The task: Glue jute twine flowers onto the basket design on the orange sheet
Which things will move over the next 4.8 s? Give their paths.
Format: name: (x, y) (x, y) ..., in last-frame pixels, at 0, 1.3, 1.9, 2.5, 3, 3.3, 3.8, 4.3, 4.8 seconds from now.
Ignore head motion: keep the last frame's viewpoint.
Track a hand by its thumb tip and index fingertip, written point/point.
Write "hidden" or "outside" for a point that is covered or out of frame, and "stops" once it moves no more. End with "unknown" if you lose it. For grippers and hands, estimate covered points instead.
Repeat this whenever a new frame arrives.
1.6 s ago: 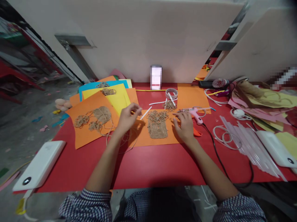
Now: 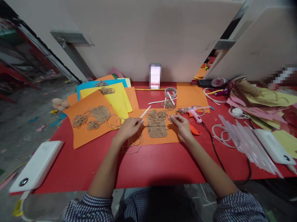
long jute twine strand: (129, 139) (126, 133) stops
orange utility knife: (194, 129) (194, 129) (194, 129) (194, 129) (194, 129) (194, 129) (185, 122) (176, 118) (165, 123)
left hand: (144, 121)/(141, 128) (160, 122)/(160, 129) (162, 125)/(158, 132) (162, 126)/(156, 133) (161, 124)/(164, 135) (164, 127)/(164, 133) (160, 123)/(160, 129) (153, 119)/(155, 123) (151, 120)/(153, 126)
right hand: (171, 117)/(171, 117) (163, 122)/(162, 123) (163, 122)/(164, 125) (163, 125)/(160, 121) (164, 124)/(161, 124) (163, 124)/(161, 125) (182, 119)/(187, 118) (177, 119)/(178, 116) (165, 126)/(166, 120)

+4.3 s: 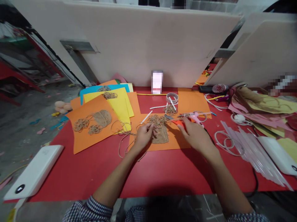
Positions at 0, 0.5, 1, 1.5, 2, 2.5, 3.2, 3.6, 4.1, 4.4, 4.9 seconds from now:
orange utility knife: (179, 124) (167, 129) stops
left hand: (155, 124)/(157, 129) (153, 125)/(155, 132) (155, 125)/(158, 131) (154, 125)/(158, 129) (155, 126)/(158, 130) (155, 127)/(158, 133) (154, 126)/(157, 133) (153, 126)/(156, 131) (156, 128)/(158, 132) (156, 128)/(158, 135) (152, 125)/(156, 131)
right hand: (179, 125)/(180, 121) (167, 132)/(168, 126) (167, 129)/(169, 123) (167, 129)/(170, 123) (167, 129)/(169, 123) stops

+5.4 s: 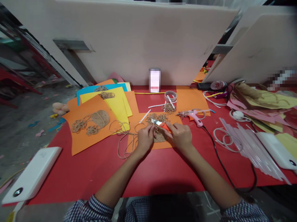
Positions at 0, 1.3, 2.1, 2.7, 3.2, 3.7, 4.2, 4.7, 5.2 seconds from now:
long jute twine strand: (126, 139) (126, 139) (120, 136) stops
orange utility knife: (165, 126) (169, 121) (178, 122) (183, 124) stops
left hand: (154, 126)/(157, 131) (158, 131)/(161, 136) (146, 122)/(148, 125) (150, 125)/(150, 129) (150, 125)/(151, 130) (149, 124)/(150, 127) (151, 125)/(151, 126) (150, 125)/(148, 125) (140, 119)/(138, 121)
right hand: (164, 128)/(167, 123) (170, 123)/(173, 117) (180, 123)/(180, 120) (177, 122)/(174, 119) (184, 119)/(181, 115) (190, 115)/(188, 113) (181, 119)/(181, 119) (168, 127)/(166, 122) (161, 135)/(158, 129)

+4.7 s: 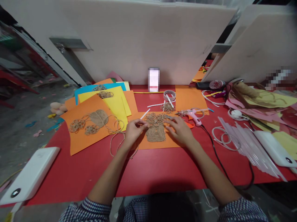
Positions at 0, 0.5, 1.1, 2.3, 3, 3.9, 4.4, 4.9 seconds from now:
left hand: (149, 124)/(147, 125) (139, 118)/(137, 121) (134, 116)/(133, 118) (155, 125)/(156, 130) (153, 124)/(152, 130) (152, 125)/(151, 129) (149, 122)/(149, 125) (149, 123)/(150, 123)
right hand: (167, 126)/(165, 121) (160, 134)/(157, 128) (161, 131)/(159, 124) (163, 130)/(156, 125) (155, 137)/(151, 124) (157, 135)/(153, 126) (166, 129)/(158, 124) (168, 125)/(167, 128)

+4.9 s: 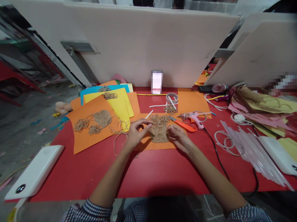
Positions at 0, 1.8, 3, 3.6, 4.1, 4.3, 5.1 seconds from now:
pink hot glue gun: (194, 118) (195, 118) (195, 116) (192, 113) (175, 118) (172, 118) (172, 118)
short jute twine piece: (157, 125) (150, 126) (146, 123) (148, 125) (151, 126) (153, 128) (153, 128)
left hand: (152, 124)/(152, 125) (149, 126)/(150, 126) (143, 122)/(145, 121) (151, 125)/(148, 123) (150, 124)/(152, 123) (152, 125)/(154, 125) (153, 126)/(151, 132)
right hand: (170, 127)/(169, 130) (201, 118)/(202, 118) (193, 118)/(198, 115) (190, 117)/(195, 112) (176, 124)/(177, 117) (174, 124)/(174, 118) (175, 123)/(174, 117)

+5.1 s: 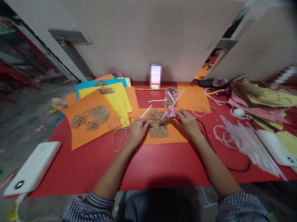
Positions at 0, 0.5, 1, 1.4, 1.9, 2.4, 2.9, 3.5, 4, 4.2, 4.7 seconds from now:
pink hot glue gun: (171, 113) (171, 112) (171, 112) (171, 112) (172, 112) (171, 113) (172, 113) (193, 106) (195, 110) (198, 112) (198, 112)
short jute twine piece: (152, 123) (150, 123) (152, 123) (152, 124) (151, 124) (152, 124) (152, 124) (152, 123) (155, 123) (158, 123) (158, 123)
left hand: (151, 121)/(150, 127) (149, 120)/(149, 125) (152, 122)/(150, 128) (151, 123)/(149, 128) (151, 123)/(149, 128) (151, 122)/(149, 128) (151, 122)/(149, 128) (151, 121)/(149, 128) (155, 122)/(154, 127) (156, 123)/(156, 129) (157, 123)/(157, 130)
right hand: (174, 118)/(173, 112) (175, 118)/(173, 112) (176, 118)/(173, 112) (172, 119)/(173, 112) (172, 119)/(175, 111) (172, 119)/(174, 112) (173, 119)/(175, 114) (189, 110)/(195, 106) (190, 109)/(191, 107) (163, 122)/(163, 121) (161, 125)/(160, 125)

